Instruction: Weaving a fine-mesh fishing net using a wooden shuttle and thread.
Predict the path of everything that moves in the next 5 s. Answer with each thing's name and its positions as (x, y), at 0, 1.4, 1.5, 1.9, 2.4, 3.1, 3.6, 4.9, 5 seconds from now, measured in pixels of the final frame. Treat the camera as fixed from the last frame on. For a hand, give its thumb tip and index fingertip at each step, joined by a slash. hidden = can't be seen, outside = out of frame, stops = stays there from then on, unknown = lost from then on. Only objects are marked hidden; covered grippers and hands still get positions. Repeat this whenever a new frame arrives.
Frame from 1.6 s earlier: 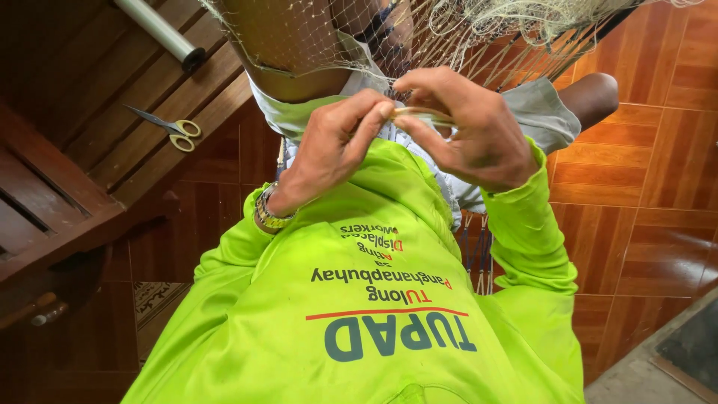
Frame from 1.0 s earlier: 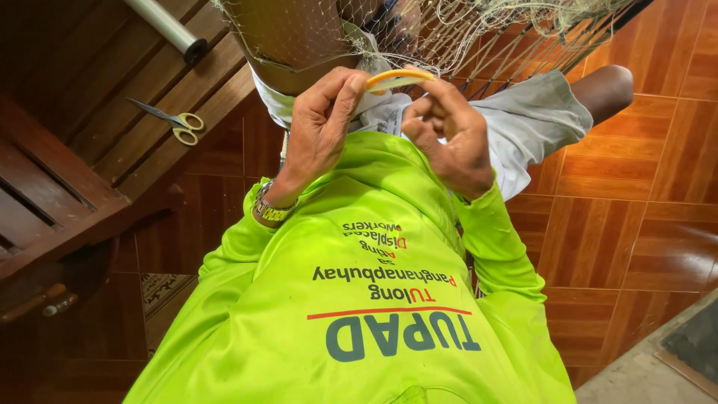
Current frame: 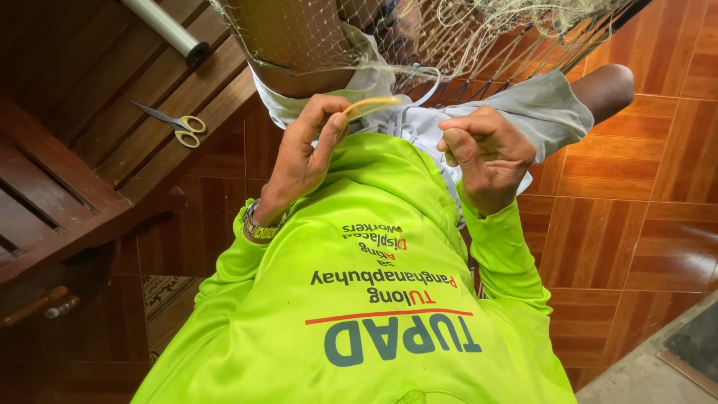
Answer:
yellow wooden netting shuttle: (366, 105) (255, 141) (263, 127) (340, 115) (353, 114) (354, 107) (344, 93) (329, 114) (324, 116)
left hand: (341, 114)/(357, 107) (296, 135)/(323, 135) (308, 132)/(327, 122) (327, 102)/(360, 113) (382, 118)/(397, 87) (386, 122)/(384, 111) (363, 87)/(362, 109) (352, 106)/(348, 109) (351, 110)/(349, 113)
right hand: (450, 129)/(448, 123) (446, 124)/(441, 121) (442, 125)/(438, 122) (412, 133)/(411, 129) (387, 142)/(377, 139) (368, 144)/(367, 155) (375, 125)/(369, 123) (361, 99)/(364, 106) (363, 98)/(367, 103)

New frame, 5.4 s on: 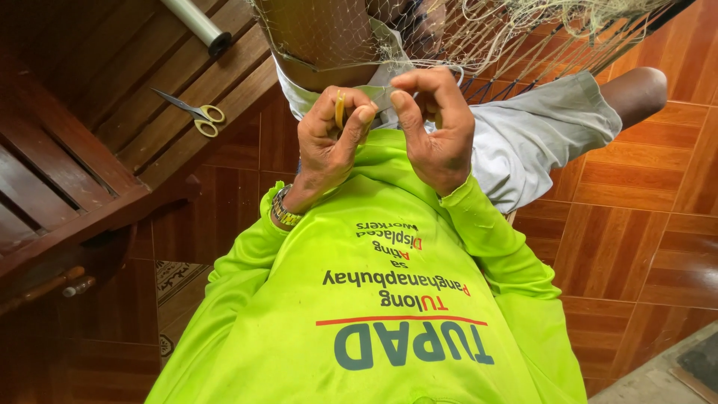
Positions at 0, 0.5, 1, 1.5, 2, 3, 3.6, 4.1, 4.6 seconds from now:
yellow wooden netting shuttle: (340, 110) (340, 115) (338, 104) (344, 107) (345, 110) (341, 117) (340, 119) (368, 135) (421, 141)
left hand: (367, 107)/(368, 115) (371, 109)/(373, 105) (369, 102)/(369, 111) (376, 105)/(372, 116) (375, 107)/(371, 115) (372, 110)/(372, 109) (364, 117)/(367, 105) (378, 144)/(376, 75) (361, 110)/(379, 67)
right hand: (398, 93)/(397, 85) (387, 111)/(389, 107) (383, 104)/(385, 108) (387, 98)/(385, 95) (388, 104)/(381, 101) (398, 109)/(402, 86) (406, 95)/(408, 97) (381, 146)/(384, 142) (469, 123)/(465, 114)

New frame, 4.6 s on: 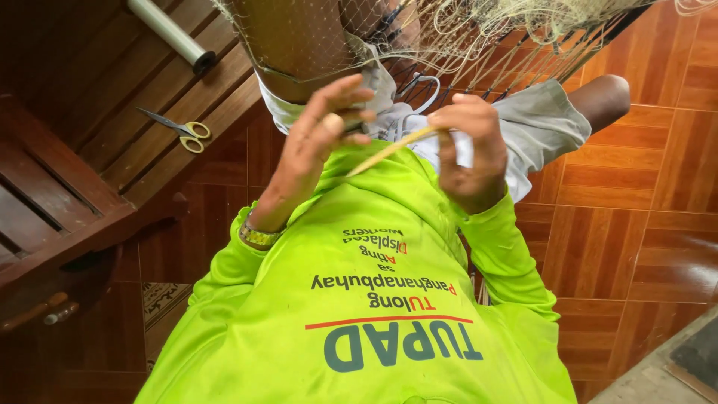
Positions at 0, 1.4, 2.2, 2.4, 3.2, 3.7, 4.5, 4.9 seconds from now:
yellow wooden netting shuttle: (398, 147) hidden (487, 137) (424, 130) (393, 120) (338, 116) (507, 209) (446, 256)
fine-mesh fishing net: (331, 36) (307, 42) (291, 45) (290, 44) (293, 40) (291, 44) (287, 39) (299, 34)
left hand: (340, 120)/(356, 79) (348, 64)/(351, 63) (337, 65)/(343, 61) (338, 63)/(340, 60) (340, 62)/(346, 59) (349, 71)/(352, 68) (343, 65)/(348, 59) (349, 63)/(352, 58)
right hand: (443, 129)/(438, 120) (699, 139)/(670, 131) (494, 133)/(488, 128) (447, 125)/(445, 125) (413, 117)/(412, 112) (357, 126)/(356, 112) (481, 215)/(485, 198) (449, 258)/(430, 258)

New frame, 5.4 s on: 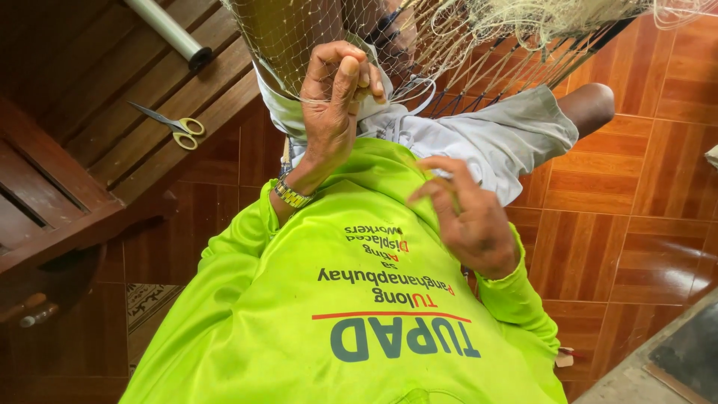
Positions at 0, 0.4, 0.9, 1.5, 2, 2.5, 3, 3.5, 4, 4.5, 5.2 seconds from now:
yellow wooden netting shuttle: (405, 236) (379, 224) (410, 206) (422, 183) (441, 177) (472, 182) (555, 118) (452, 110) (405, 71) (394, 76) (379, 99)
fine-mesh fishing net: (312, 31) (311, 32) (308, 38) (306, 32) (307, 30) (303, 29) (301, 36) (297, 37) stops
left hand: (351, 66)/(358, 59) (358, 82)/(358, 57) (365, 93)/(355, 54) (336, 78)/(335, 67) (333, 78)/(346, 53) (334, 78)/(347, 56) (349, 92)/(352, 83) (339, 89)/(340, 86) (339, 88)/(341, 88) (338, 89)/(340, 89) (339, 97)/(342, 94)
right hand: (434, 189)/(423, 165) (393, 225)/(374, 218) (415, 210)/(400, 200) (421, 187)/(408, 189) (440, 184)/(426, 182) (468, 184)/(454, 184) (536, 123)/(522, 87) (464, 114)/(463, 104) (428, 80)/(418, 58) (416, 63)/(401, 66) (423, 79)/(387, 78)

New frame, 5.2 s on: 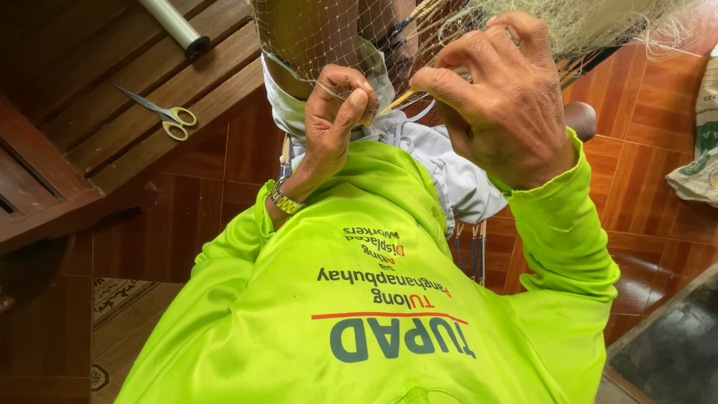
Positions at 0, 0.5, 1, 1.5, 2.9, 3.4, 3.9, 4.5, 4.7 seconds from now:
yellow wooden netting shuttle: (402, 99) (392, 117) (369, 148) (524, 160) (532, 85) (438, 98) (474, 29) (469, 67) (420, 80)
left hand: (360, 93)/(363, 91) (367, 90)/(367, 90) (368, 97)/(370, 95) (352, 81)/(355, 79) (341, 85)/(349, 85) (333, 83)/(350, 75) (328, 80)/(354, 56) (331, 79)/(353, 43) (333, 81)/(355, 43)
right hand: (447, 83)/(414, 79) (418, 96)/(406, 97) (359, 117)/(356, 114) (500, 174)/(472, 163) (538, 94)/(538, 41) (460, 103)/(432, 83) (514, 34)/(498, 29) (498, 84)/(478, 57) (460, 84)/(441, 73)

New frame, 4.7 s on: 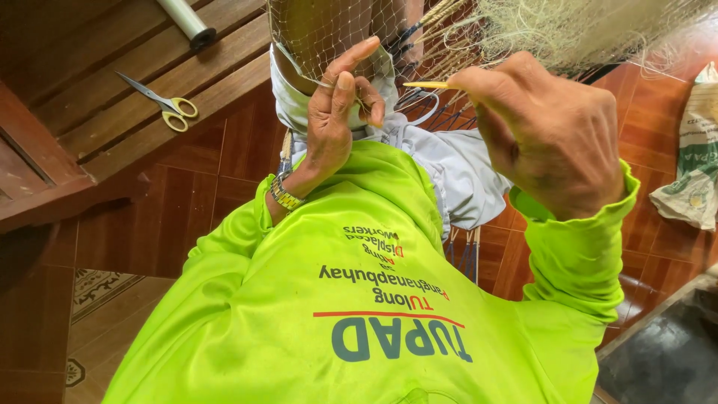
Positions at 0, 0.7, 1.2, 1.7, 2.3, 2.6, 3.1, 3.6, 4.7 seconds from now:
yellow wooden netting shuttle: (435, 85) (410, 86) (401, 100) (373, 121) (368, 191) (418, 219) (511, 192) (436, 128) (452, 133)
left hand: (347, 81)/(371, 45) (350, 81)/(375, 47) (350, 80)/(377, 47) (353, 78)/(385, 51) (354, 80)/(389, 56) (348, 77)/(379, 48) (344, 67)/(365, 37) (362, 78)/(367, 41) (376, 82)/(389, 57)
right hand: (474, 91)/(456, 80) (437, 77)/(421, 75) (431, 91)/(419, 89) (400, 107)/(392, 103) (329, 184)/(344, 191) (408, 219)/(396, 200) (526, 191)/(500, 178) (429, 143)/(416, 117) (448, 118)/(430, 80)

